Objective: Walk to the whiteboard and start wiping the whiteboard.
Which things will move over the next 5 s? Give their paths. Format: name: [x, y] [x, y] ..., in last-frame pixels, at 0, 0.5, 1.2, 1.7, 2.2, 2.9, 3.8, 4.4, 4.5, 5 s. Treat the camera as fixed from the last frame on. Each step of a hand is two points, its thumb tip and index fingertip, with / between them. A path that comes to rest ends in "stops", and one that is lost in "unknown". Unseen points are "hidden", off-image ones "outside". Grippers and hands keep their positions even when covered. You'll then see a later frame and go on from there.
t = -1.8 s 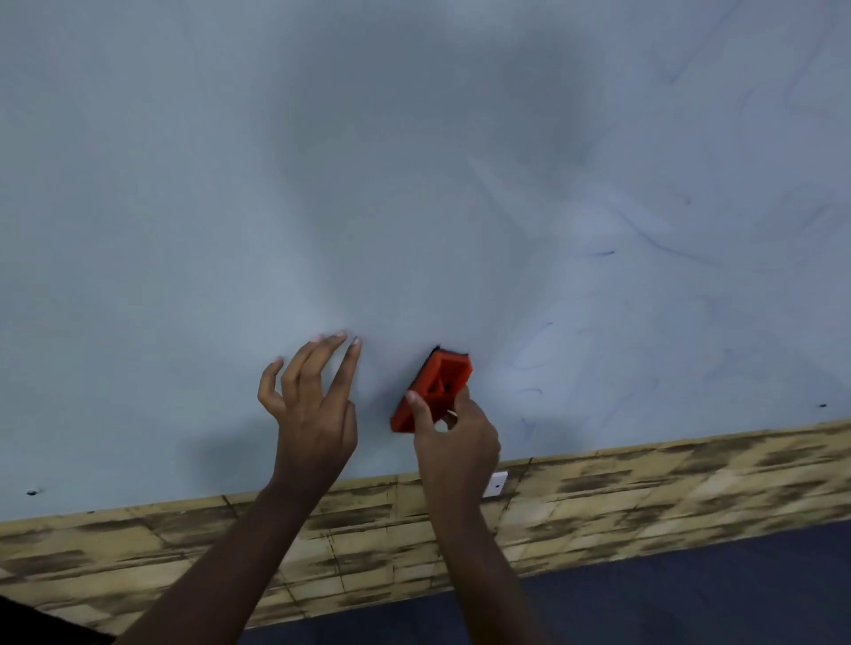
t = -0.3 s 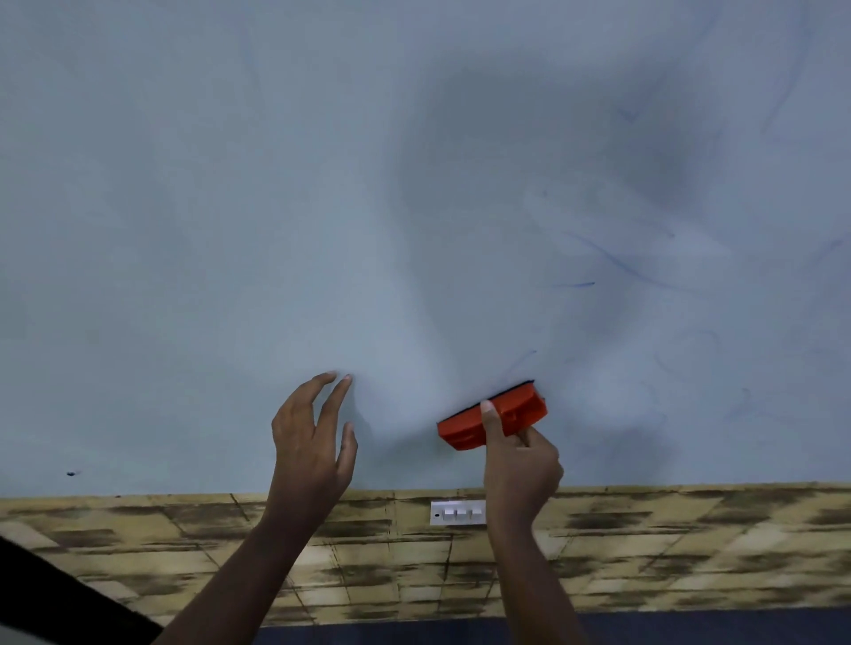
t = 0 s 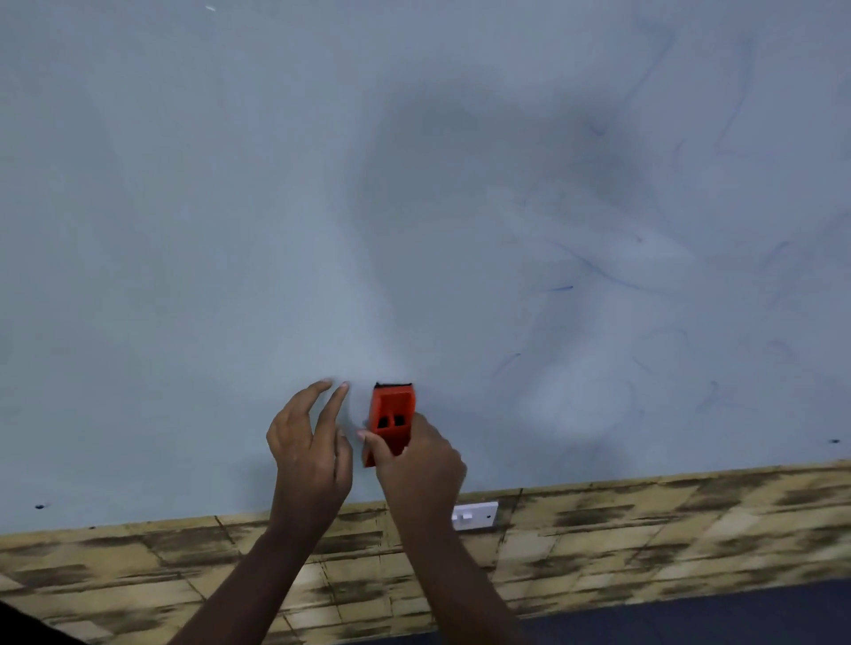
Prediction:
red whiteboard eraser: [391, 424] [508, 467] [475, 388] [531, 324] [586, 296] [529, 231] [463, 208] [483, 93] [402, 112] outside
left hand: [333, 435]/[336, 390] [317, 418]/[314, 374] [350, 391]/[343, 345] [362, 365]/[348, 313] [342, 323]/[326, 268] [336, 269]/[303, 198] [305, 202]/[268, 124] [263, 40]/outside [264, 40]/outside outside
right hand: [369, 426]/[404, 418] [522, 456]/[507, 478] [462, 396]/[505, 360] [508, 329]/[553, 306] [579, 281]/[635, 258] [500, 245]/[557, 191] [452, 218]/[502, 139] [444, 117]/[508, 25] [378, 137]/[420, 31] outside

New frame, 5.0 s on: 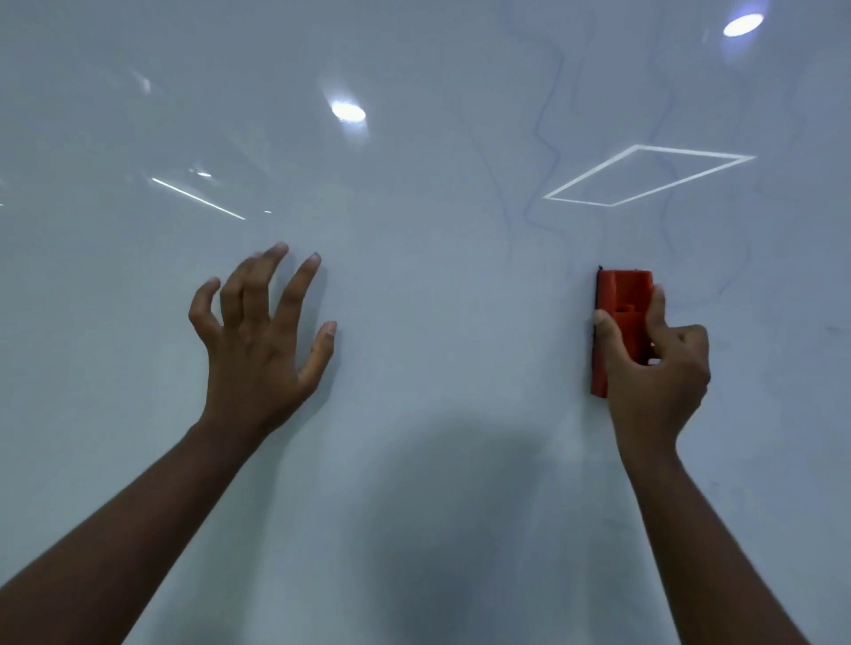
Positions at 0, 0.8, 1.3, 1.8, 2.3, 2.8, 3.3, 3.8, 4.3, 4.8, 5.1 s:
red whiteboard eraser: [622, 331] [581, 241] [385, 252] [585, 148] [355, 155] [475, 31] outside outside outside [484, 59] [588, 64]
left hand: [317, 311]/[295, 247] [326, 288]/[305, 223] [327, 280]/[303, 210] [295, 182]/[269, 107] [298, 182]/[269, 106] [290, 95]/[250, 16] [322, 84]/[290, 2] [340, 96]/[319, 18] [336, 100]/[318, 18] [412, 150]/[395, 80] [418, 161]/[407, 91]
right hand: [601, 313]/[656, 282] [569, 238]/[621, 199] [372, 262]/[395, 199] [558, 152]/[610, 110] [347, 169]/[368, 100] [443, 43]/outside outside outside outside [478, 85]/[495, 21] [584, 77]/[605, 21]

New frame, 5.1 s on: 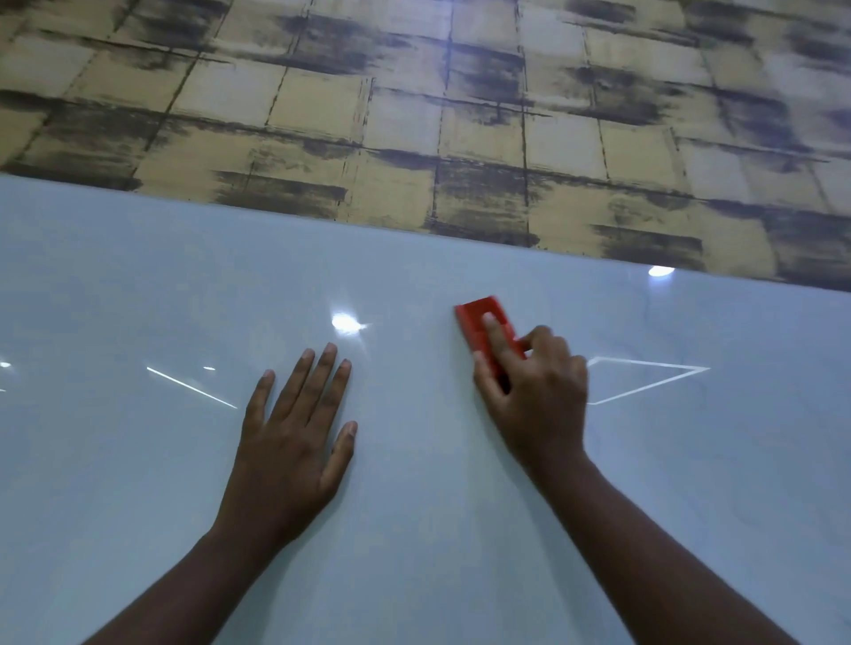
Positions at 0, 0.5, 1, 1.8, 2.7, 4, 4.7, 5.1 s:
red whiteboard eraser: [493, 343] [468, 399] [541, 477] [526, 631] outside outside outside hidden
left hand: [340, 422]/[335, 361] [342, 430]/[334, 368] [315, 506]/[307, 436] outside/[278, 611] outside outside outside outside
right hand: [491, 354]/[503, 314] [451, 423]/[468, 378] [538, 498]/[579, 446] outside/[554, 597] outside outside outside unknown

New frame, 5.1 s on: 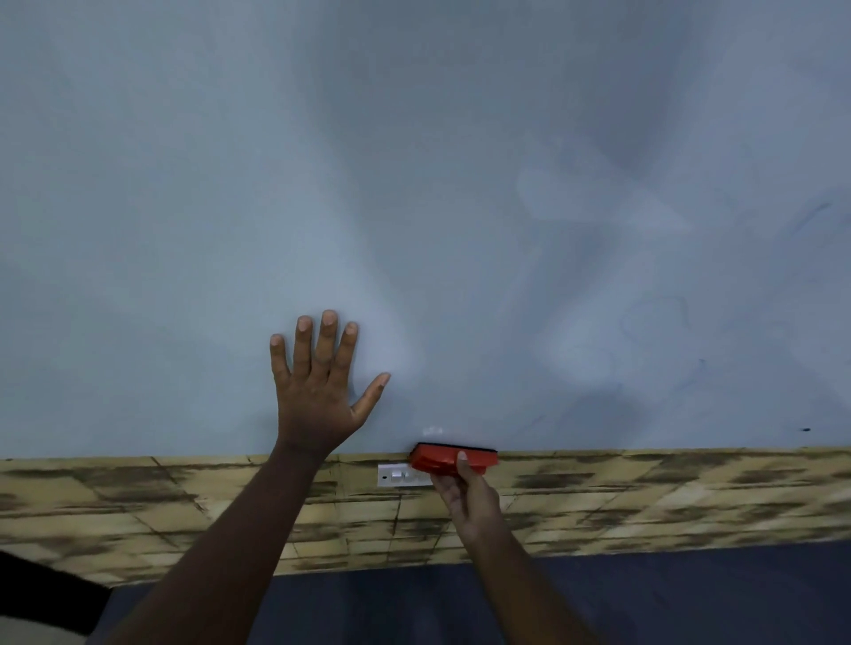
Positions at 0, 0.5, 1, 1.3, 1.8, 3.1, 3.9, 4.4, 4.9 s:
red whiteboard eraser: [453, 459] [506, 438] [599, 391] [544, 403] [590, 441] [555, 374] [592, 351] [759, 303] [767, 263]
left hand: [378, 368]/[338, 318] [372, 398]/[340, 354] [395, 408]/[370, 363] [465, 384]/[461, 337] [487, 371]/[502, 330] [487, 352]/[501, 307] [469, 337]/[478, 285] [569, 298]/[576, 245] [566, 259]/[573, 201]
right hand: [460, 454]/[451, 459] [502, 439]/[502, 445] [601, 385]/[604, 385] [534, 408]/[541, 410] [593, 431]/[589, 434] [533, 391]/[582, 359] [573, 373]/[621, 327] [714, 324]/[763, 295] [749, 288]/[811, 238]

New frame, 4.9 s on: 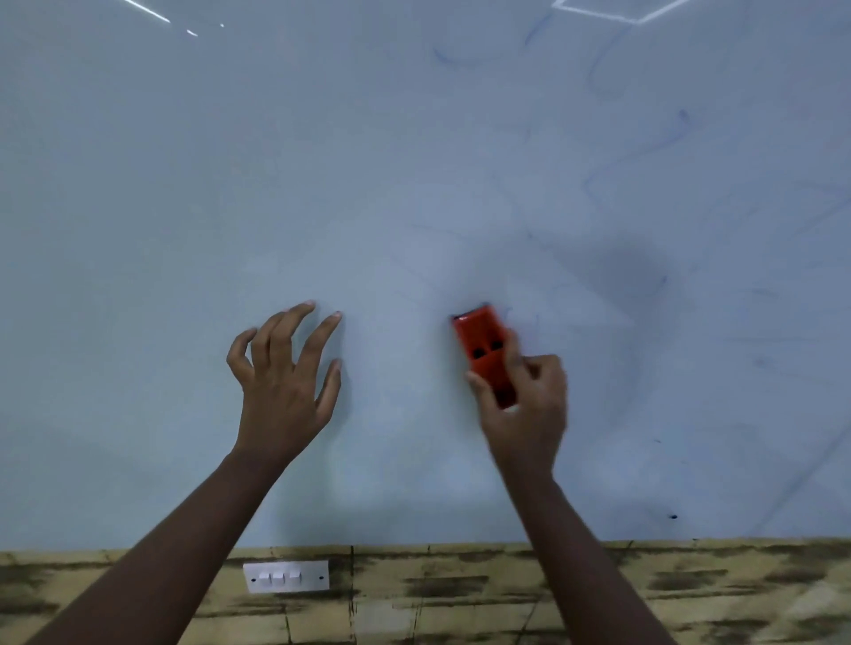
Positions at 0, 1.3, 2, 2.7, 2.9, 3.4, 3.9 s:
red whiteboard eraser: [488, 355] [354, 280] [551, 166] [504, 103] [567, 78] [358, 45] outside
left hand: [327, 356]/[318, 313] [296, 313]/[275, 262] [259, 175]/[215, 95] [242, 84]/outside [238, 44]/outside [241, 62]/outside outside
right hand: [476, 375]/[517, 335] [331, 300]/[379, 247] [531, 153]/[594, 142] [486, 85]/[560, 49] [545, 52]/[629, 29] [332, 76]/outside outside

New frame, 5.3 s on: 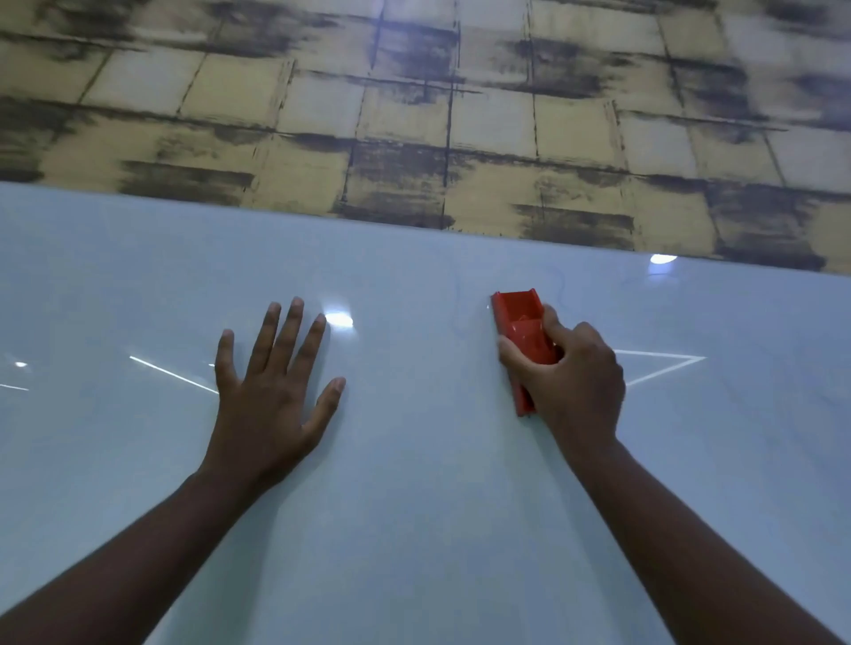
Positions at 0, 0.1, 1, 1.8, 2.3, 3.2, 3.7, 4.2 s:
red whiteboard eraser: [527, 350] [481, 346] [390, 299] [541, 305] [613, 316] [640, 409] [508, 569] [695, 530]
left hand: [330, 381]/[312, 317] [331, 372]/[315, 310] [331, 377]/[315, 314] [436, 404]/[419, 340] [433, 407]/[418, 342] [422, 460]/[404, 392] [424, 534]/[404, 453] [416, 591]/[395, 509]
right hand: [499, 337]/[539, 301] [460, 335]/[499, 297] [358, 297]/[391, 251] [509, 297]/[545, 263] [593, 304]/[630, 269] [623, 398]/[660, 363] [494, 607]/[519, 516] [672, 536]/[707, 478]

